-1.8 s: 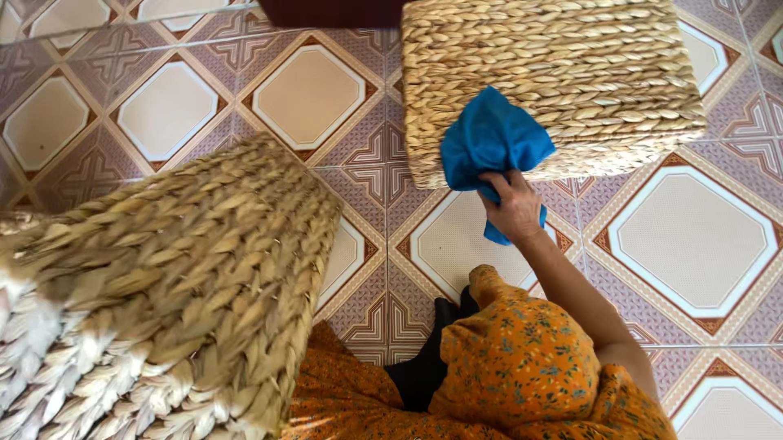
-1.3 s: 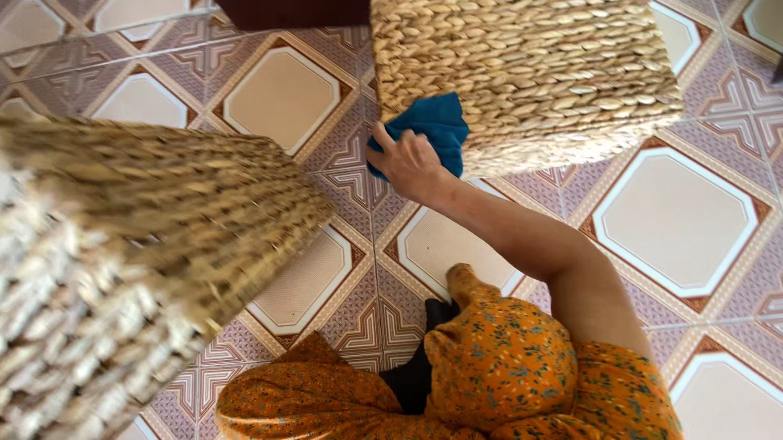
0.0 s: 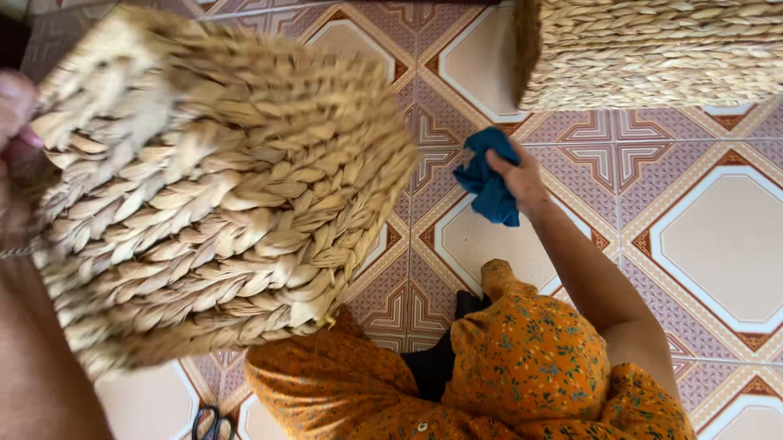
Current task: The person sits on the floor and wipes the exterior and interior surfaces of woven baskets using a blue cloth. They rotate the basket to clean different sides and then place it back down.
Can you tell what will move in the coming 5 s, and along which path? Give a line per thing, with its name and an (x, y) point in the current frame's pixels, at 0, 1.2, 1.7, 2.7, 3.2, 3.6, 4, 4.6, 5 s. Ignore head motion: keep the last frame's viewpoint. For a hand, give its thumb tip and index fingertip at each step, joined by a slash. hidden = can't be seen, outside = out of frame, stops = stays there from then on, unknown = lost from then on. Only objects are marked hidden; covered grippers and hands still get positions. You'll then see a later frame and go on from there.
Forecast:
rectangular woven basket: (220, 183) (295, 177) (295, 155) (309, 140) (294, 190) (308, 187) (303, 173) (293, 190) (306, 163)
blue cloth: (489, 177) (377, 89) (207, 284) (197, 248) (286, 66) (310, 79) (239, 173) (350, 48) (209, 305)
left hand: (168, 86)/(138, 71) (149, 230)/(158, 240) (160, 233)/(180, 242) (162, 237)/(178, 244) (162, 240)/(176, 243) (173, 239)/(173, 241) (161, 238)/(171, 237) (164, 244)/(180, 251) (151, 237)/(171, 241)
right hand: (489, 151)/(492, 135) (375, 68)/outside (219, 331)/(171, 316) (258, 268)/(207, 264) (297, 50)/(284, 15) (305, 97)/(296, 9) (281, 179)/(219, 167) (369, 61)/(329, 25) (227, 307)/(186, 320)

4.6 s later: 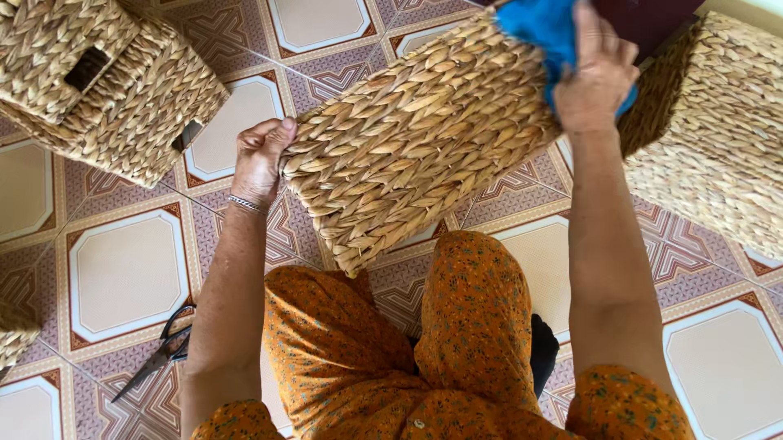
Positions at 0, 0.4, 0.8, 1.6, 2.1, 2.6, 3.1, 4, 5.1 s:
rectangular woven basket: (422, 134) (437, 118) (428, 123) (434, 109) (419, 128) (429, 137) (433, 112) (421, 122) (415, 123)
blue cloth: (553, 39) (335, 193) (407, 139) (356, 141) (449, 71) (467, 70) (362, 158) (634, 35) (431, 102)
left hand: (288, 121)/(292, 135) (272, 108)/(282, 122) (274, 111)/(276, 118) (269, 117)/(271, 121) (247, 112)/(273, 124) (290, 132)/(288, 141) (268, 114)/(268, 123) (274, 122)/(266, 124) (273, 113)/(275, 120)
right hand: (554, 59)/(559, 10) (342, 203)/(318, 194) (427, 143)/(412, 134) (378, 158)/(363, 150) (435, 111)/(425, 80) (506, 77)/(491, 37) (371, 222)/(348, 203) (730, 20)/outside (444, 112)/(446, 93)

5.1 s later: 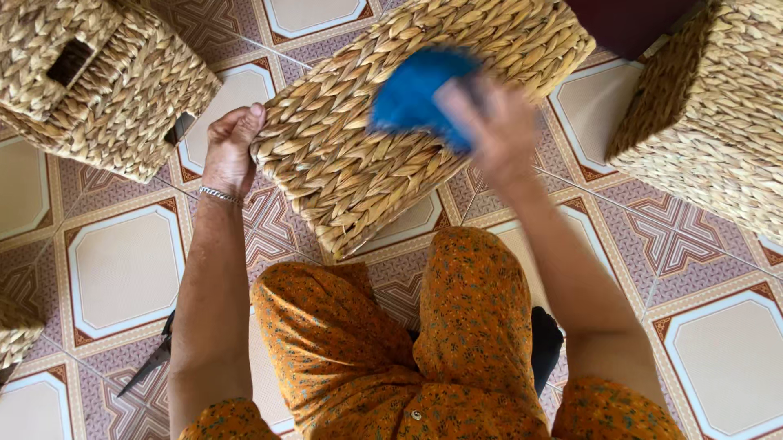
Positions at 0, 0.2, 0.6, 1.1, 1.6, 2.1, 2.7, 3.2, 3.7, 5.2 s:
rectangular woven basket: (410, 116) (402, 118) (403, 105) (390, 113) (403, 91) (407, 111) (421, 55) (373, 39) (359, 70) (340, 83)
blue cloth: (425, 95) (567, 28) (363, 173) (538, 17) (352, 173) (623, 37) (602, 9) (323, 181) outside outside
left hand: (259, 111)/(263, 117) (257, 107)/(262, 115) (238, 96)/(238, 95) (254, 95)/(258, 94) (288, 47)/(280, 83) (308, 43)/(291, 76) (240, 42)/(242, 78) (238, 76)/(239, 101) outside/(213, 54) (200, 11)/(198, 67)
right hand: (439, 106)/(440, 86) (576, 59)/outside (380, 205)/(365, 189) (545, 44)/outside (371, 206)/(351, 189) (609, 51)/(658, 13) (567, 82)/(648, 1) (346, 221)/(343, 186) (456, 43)/outside (404, 37)/outside

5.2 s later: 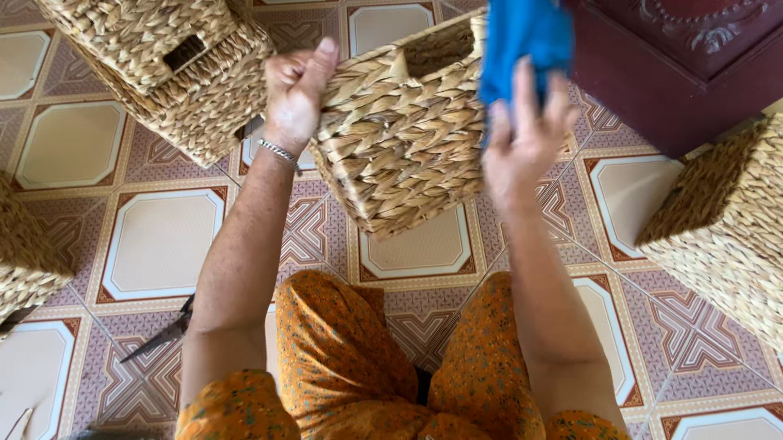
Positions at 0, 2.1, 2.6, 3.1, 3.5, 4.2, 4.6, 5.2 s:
rectangular woven basket: (422, 128) hidden (416, 80) (405, 106) (323, 137) (336, 100) (344, 125) (353, 122)
blue cloth: (524, 51) (450, 82) (363, 146) (516, 82) (413, 112) (276, 168) (459, 86) (318, 108)
right hand: (492, 105)/(511, 71) (468, 125)/(475, 93) (372, 186)/(355, 166) (509, 109)/(534, 79) (414, 162)/(428, 127) (279, 226)/(260, 197) (441, 93)/(453, 61) (343, 147)/(332, 130)

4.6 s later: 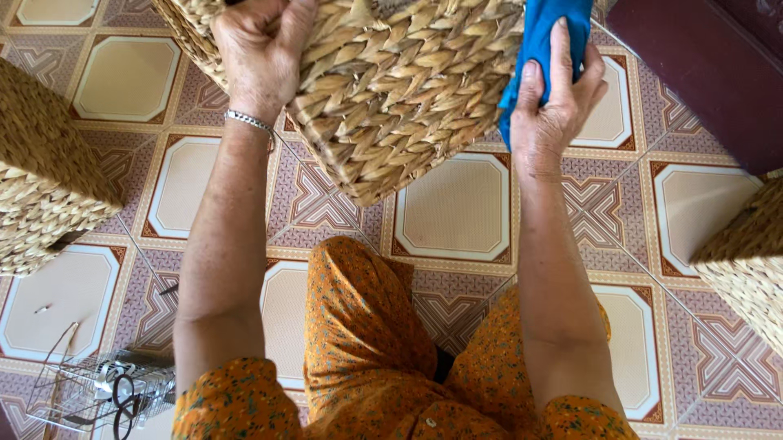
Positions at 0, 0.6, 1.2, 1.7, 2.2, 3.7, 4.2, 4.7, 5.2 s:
rectangular woven basket: (410, 86) (421, 83) (421, 82) (427, 89) (435, 71) (417, 111) (402, 111) (408, 107) (442, 139)
blue cloth: (547, 55) (389, 62) (340, 179) (572, 87) (374, 151) (444, 193) (538, 118) (513, 163) (591, 181)
left hand: outside/(292, 36) (293, 12)/(285, 64) (297, 18)/(283, 71) (327, 13)/(316, 67) (319, 19)/(307, 72) (413, 194)/(400, 173) (418, 197)/(398, 170) (448, 205)/(425, 180) (529, 215)/(553, 171)
right hand: (523, 61)/(547, 24) (408, 110)/(402, 89) (346, 212)/(317, 198) (565, 77)/(596, 52) (373, 186)/(356, 172) (454, 220)/(442, 192) (536, 131)/(526, 112) (522, 183)/(498, 160) (592, 191)/(600, 153)

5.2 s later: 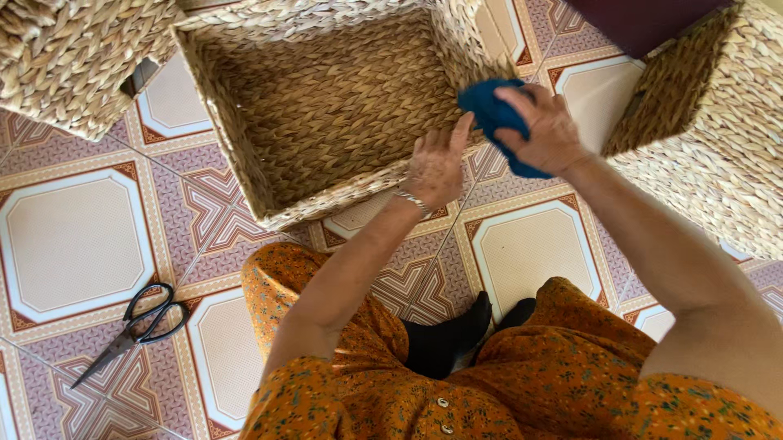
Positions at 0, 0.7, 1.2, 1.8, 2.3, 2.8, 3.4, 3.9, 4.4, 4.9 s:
rectangular woven basket: (336, 110) (369, 100) (392, 92) (399, 107) (392, 110) (396, 107) (400, 97) (396, 97) (403, 102) (388, 113)
blue cloth: (502, 116) (345, 183) (544, 79) (438, 143) (424, 158) (526, 114) (454, 135) (545, 84) (424, 171) (519, 101)
left hand: (452, 167)/(463, 115) (339, 207)/(328, 207) (408, 201)/(403, 192) (390, 237)/(376, 188) (392, 227)/(367, 189) (422, 195)/(422, 180) (416, 196)/(410, 190) (389, 225)/(381, 205) (384, 232)/(376, 190) (354, 227)/(348, 182)
right hand: (505, 126)/(503, 85) (350, 225)/(327, 195) (546, 89)/(542, 58) (473, 144)/(447, 140) (426, 180)/(408, 169) (525, 120)/(533, 81) (458, 168)/(443, 135) (541, 84)/(550, 46) (405, 216)/(402, 180) (503, 113)/(507, 74)

